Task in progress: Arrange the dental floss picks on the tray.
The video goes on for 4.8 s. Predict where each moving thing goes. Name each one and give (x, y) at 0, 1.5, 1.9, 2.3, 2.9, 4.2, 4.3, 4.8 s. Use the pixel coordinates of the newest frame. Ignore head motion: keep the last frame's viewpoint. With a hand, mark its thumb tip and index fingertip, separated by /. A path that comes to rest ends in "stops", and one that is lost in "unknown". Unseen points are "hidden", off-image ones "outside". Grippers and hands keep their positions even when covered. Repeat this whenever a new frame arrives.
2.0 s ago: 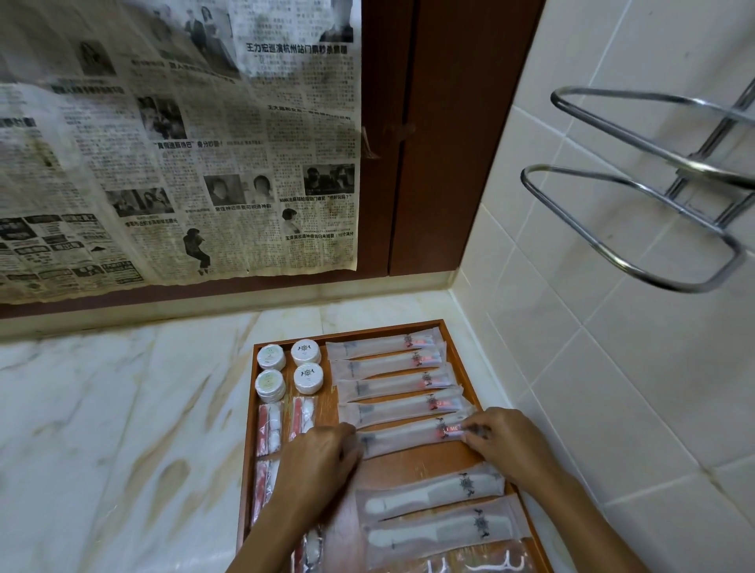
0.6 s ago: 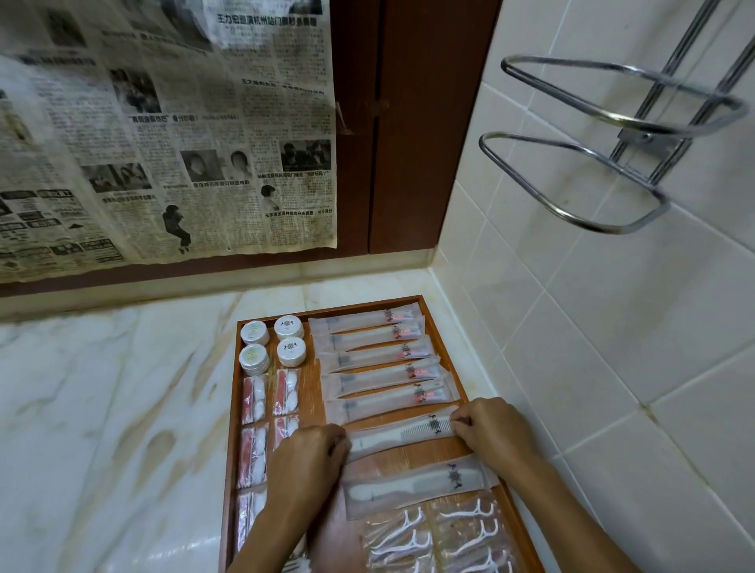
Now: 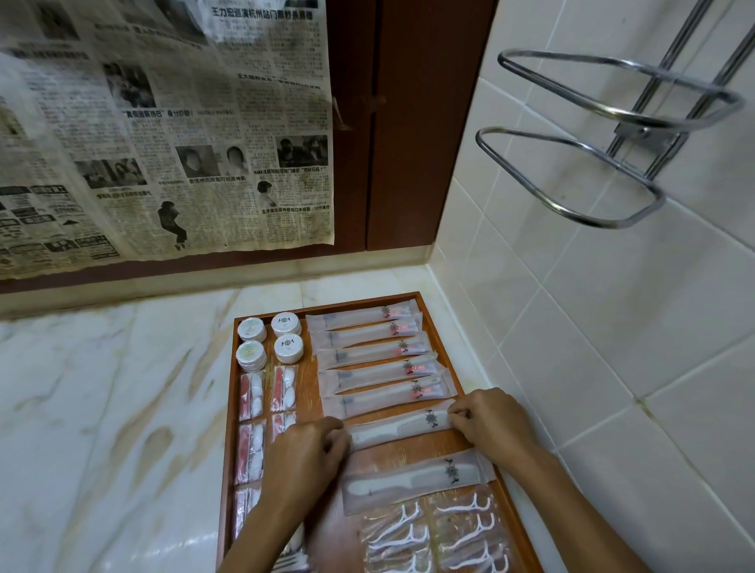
wrapped white comb: (416, 480) (409, 458) stops
wrapped dental floss pick: (393, 522) (393, 522) (393, 522) (393, 522) (404, 517) (406, 497) stops
wrapped dental floss pick: (464, 504) (464, 504) (464, 504) (464, 504) (454, 505) (452, 486) stops
left hand: (345, 433)/(345, 436) (365, 458)/(358, 449) (367, 460)/(359, 446) (365, 458)/(360, 451) (400, 505)/(394, 512) (408, 496)/(393, 499) (410, 497)/(396, 498) (414, 495)/(401, 484)
right hand: (449, 411)/(450, 426) (460, 442)/(459, 449) (459, 443)/(458, 448) (457, 445)/(456, 456) (468, 496)/(464, 497) (465, 478)/(453, 472) stops

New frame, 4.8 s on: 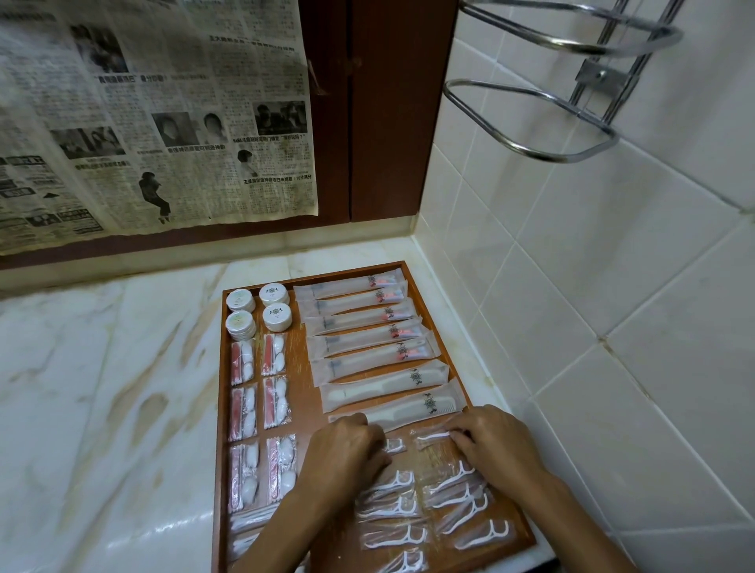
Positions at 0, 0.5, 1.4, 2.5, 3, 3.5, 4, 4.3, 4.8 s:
wrapped dental floss pick: (390, 482) (390, 482) (396, 475) (395, 468) (396, 467) (396, 467) (386, 469) stops
wrapped dental floss pick: (451, 477) (451, 477) (441, 465) (440, 461) (439, 461) (440, 460) (446, 456) stops
wrapped dental floss pick: (389, 508) (389, 508) (389, 508) (389, 508) (389, 508) (389, 508) (398, 507) (398, 502) (399, 493)
wrapped dental floss pick: (454, 497) (454, 497) (454, 497) (454, 497) (454, 497) (454, 497) (452, 499) (450, 491) (443, 479)
left hand: (398, 442)/(387, 435) (399, 446)/(387, 439) (390, 464)/(386, 464) (389, 459)/(384, 457) (391, 462)/(382, 463) (390, 460)/(380, 463) (391, 489)/(386, 481) (386, 484)/(383, 484) (392, 488)/(377, 488)
right hand: (448, 426)/(436, 425) (449, 427)/(437, 428) (458, 450)/(447, 452) (456, 446)/(445, 444) (454, 447)/(444, 444) (455, 448)/(445, 444) (472, 486)/(465, 484) (466, 477)/(468, 483) (459, 476)/(454, 473)

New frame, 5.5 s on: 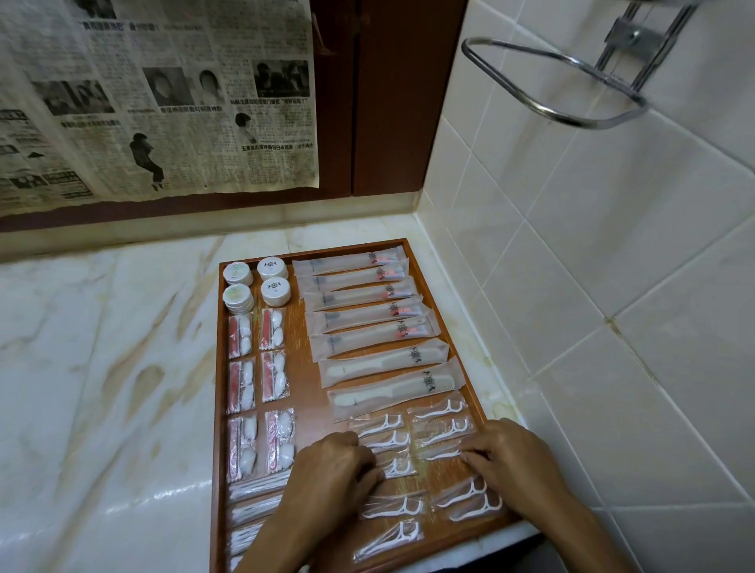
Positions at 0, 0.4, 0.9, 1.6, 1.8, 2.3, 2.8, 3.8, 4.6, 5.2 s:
wrapped dental floss pick: (393, 508) (393, 508) (393, 508) (404, 508) (404, 508) (402, 500) (400, 494) stops
wrapped dental floss pick: (459, 493) (459, 493) (459, 493) (455, 499) (453, 498) (450, 484) (448, 479) (457, 471) stops
wrapped dental floss pick: (388, 539) (388, 539) (388, 539) (388, 539) (388, 539) (388, 539) (388, 539) (404, 535) (404, 519) (409, 519)
left hand: (390, 459)/(379, 457) (390, 458)/(379, 456) (390, 460)/(381, 457) (392, 504)/(379, 492) (389, 501)/(374, 503) (386, 496)/(365, 501) (385, 508)/(359, 514) (389, 527)/(375, 516) (394, 516)/(381, 511) (397, 522)/(381, 518)
right hand: (457, 448)/(459, 449) (457, 450)/(455, 450) (460, 452)/(459, 454) (466, 487)/(453, 474) (464, 482)/(457, 480) (464, 472)/(450, 465) (463, 475)/(455, 468) (488, 495)/(484, 485) (476, 494)/(461, 483) (471, 490)/(457, 479)

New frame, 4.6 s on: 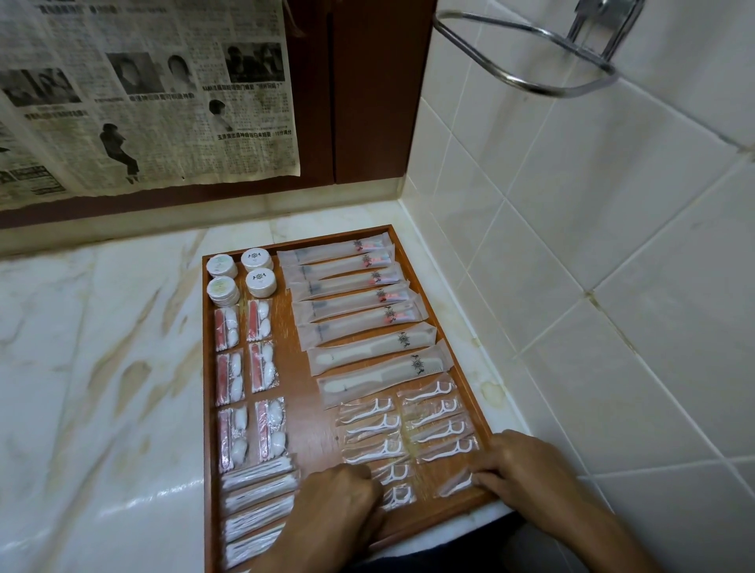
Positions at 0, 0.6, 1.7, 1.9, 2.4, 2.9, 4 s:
left hand: (386, 496)/(374, 491) (389, 501)/(374, 498) (394, 488)/(378, 482) (394, 488)/(378, 484) (391, 485)/(369, 481) (388, 491)/(368, 492) (391, 501)/(371, 507)

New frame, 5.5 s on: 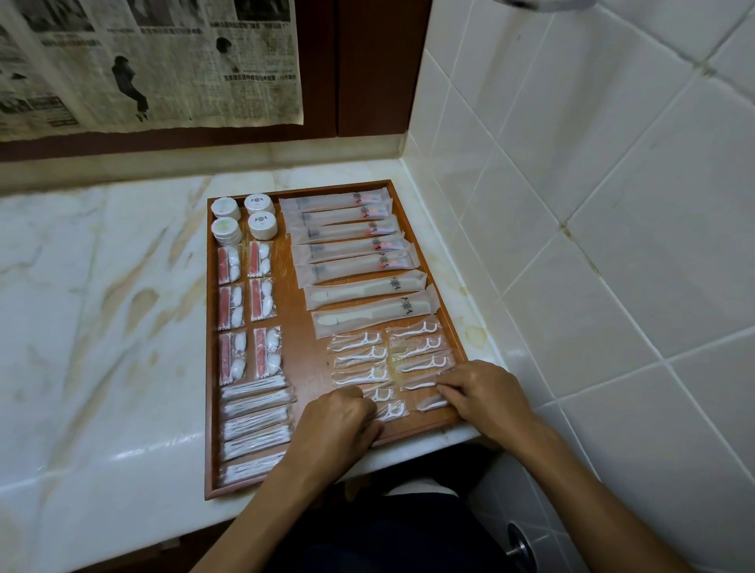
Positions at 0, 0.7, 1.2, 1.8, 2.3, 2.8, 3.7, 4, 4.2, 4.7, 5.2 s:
left hand: (383, 419)/(363, 429) (384, 413)/(364, 425) (261, 375)/(258, 366) (227, 295)/(227, 288) (226, 298)/(224, 287) (220, 258)/(218, 255) (226, 294)/(223, 277) (226, 312)/(219, 288) (233, 345)/(226, 319) (229, 346)/(225, 327) (230, 342)/(225, 326)
right hand: (439, 383)/(434, 384) (435, 390)/(428, 390) (277, 364)/(266, 359) (245, 297)/(239, 294) (248, 299)/(244, 294) (244, 260)/(249, 261) (250, 297)/(247, 294) (255, 313)/(259, 312) (255, 348)/(257, 343) (251, 341)/(249, 331) (254, 339)/(258, 335)

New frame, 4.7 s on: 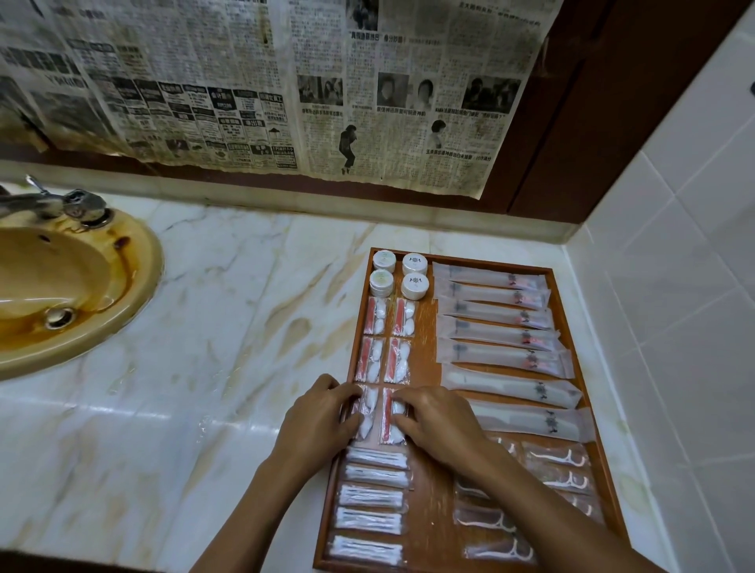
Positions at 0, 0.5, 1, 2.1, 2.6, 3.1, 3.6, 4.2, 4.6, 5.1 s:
left hand: (366, 406)/(364, 383) (368, 403)/(365, 381) (375, 372)/(367, 354) (368, 444)/(353, 380) (368, 453)/(353, 385) (367, 483)/(356, 398) (359, 506)/(352, 418) (359, 463)/(353, 398) (380, 299)/(377, 278) (391, 283)/(388, 270)
right hand: (387, 408)/(384, 394) (388, 406)/(391, 400) (401, 369)/(409, 383) (395, 457)/(388, 453) (395, 475)/(391, 470) (397, 491)/(398, 496) (392, 521)/(398, 525) (393, 484)/(385, 459) (424, 307)/(420, 300) (407, 282)/(410, 271)

